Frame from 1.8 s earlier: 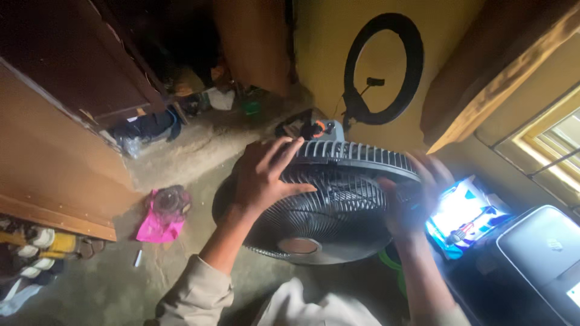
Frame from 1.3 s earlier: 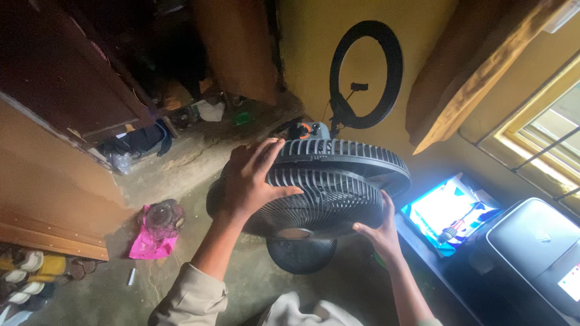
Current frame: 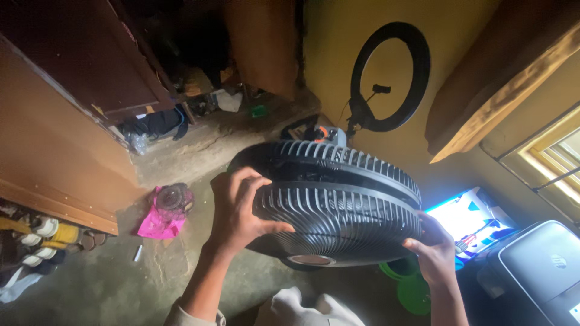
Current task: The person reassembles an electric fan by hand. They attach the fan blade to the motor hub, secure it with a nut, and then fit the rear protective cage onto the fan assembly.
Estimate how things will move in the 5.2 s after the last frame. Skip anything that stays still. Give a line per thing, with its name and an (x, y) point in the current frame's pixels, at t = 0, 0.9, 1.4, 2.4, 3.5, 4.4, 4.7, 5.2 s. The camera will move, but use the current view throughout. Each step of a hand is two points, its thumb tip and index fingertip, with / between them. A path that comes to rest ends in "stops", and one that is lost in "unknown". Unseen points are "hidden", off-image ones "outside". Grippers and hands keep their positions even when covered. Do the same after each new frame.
black front fan grille: (319, 224) (324, 206) (325, 202) (322, 195) (325, 198) (322, 200) (318, 206) (316, 211)
standing fan with black rear cage: (328, 167) (328, 161) (330, 159) (329, 152) (331, 156) (329, 156) (325, 160) (324, 164)
left hand: (293, 229)/(266, 180) (284, 209)/(259, 155) (291, 204)/(270, 148) (281, 191)/(271, 139) (289, 187)/(280, 134) (257, 197)/(229, 157) (251, 203)/(224, 161) (243, 202)/(225, 160)
right hand: (403, 241)/(414, 212) (392, 220)/(418, 196) (395, 218)/(419, 196) (397, 215)/(417, 193) (397, 219)/(423, 189) (393, 221)/(424, 184) (387, 226)/(422, 194) (387, 236)/(423, 212)

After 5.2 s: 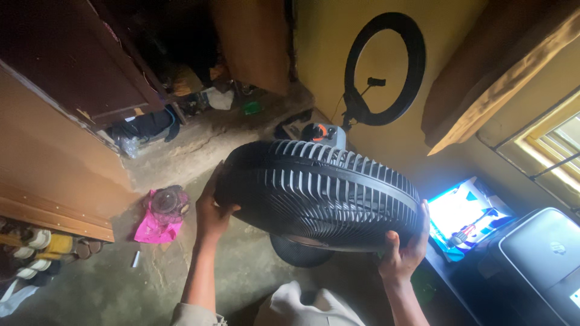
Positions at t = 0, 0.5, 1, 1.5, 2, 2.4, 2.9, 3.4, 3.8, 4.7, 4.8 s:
black front fan grille: (317, 210) (316, 212) (318, 209) (322, 203) (319, 208) (321, 201) (323, 199) stops
standing fan with black rear cage: (324, 162) (323, 161) (324, 161) (325, 161) (322, 162) (325, 158) (326, 156) stops
left hand: (242, 205)/(220, 163) (239, 204)/(220, 164) (238, 202)/(225, 158) (251, 202)/(224, 164) (248, 209)/(218, 172) (244, 202)/(222, 168) (253, 197)/(226, 165) (251, 200)/(222, 150) (298, 195)/(287, 132) (291, 199)/(274, 133) (285, 206)/(265, 139)
right hand: (391, 232)/(426, 205) (390, 238)/(425, 212) (392, 234)/(427, 210) (398, 224)/(430, 196) (397, 228)/(426, 199) (399, 222)/(428, 194) (397, 218)/(423, 180) (404, 214)/(419, 175) (407, 217)/(423, 177) (378, 215)/(409, 157) (379, 214)/(412, 158)

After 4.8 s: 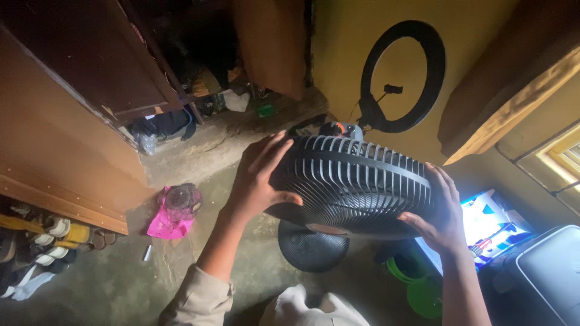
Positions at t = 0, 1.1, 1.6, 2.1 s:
left hand: (304, 205)/(288, 138) (290, 218)/(253, 166) (298, 275)/(311, 237) (349, 311)/(364, 291)
right hand: (396, 218)/(431, 165) (401, 238)/(437, 192) (470, 234)/(506, 165) unknown

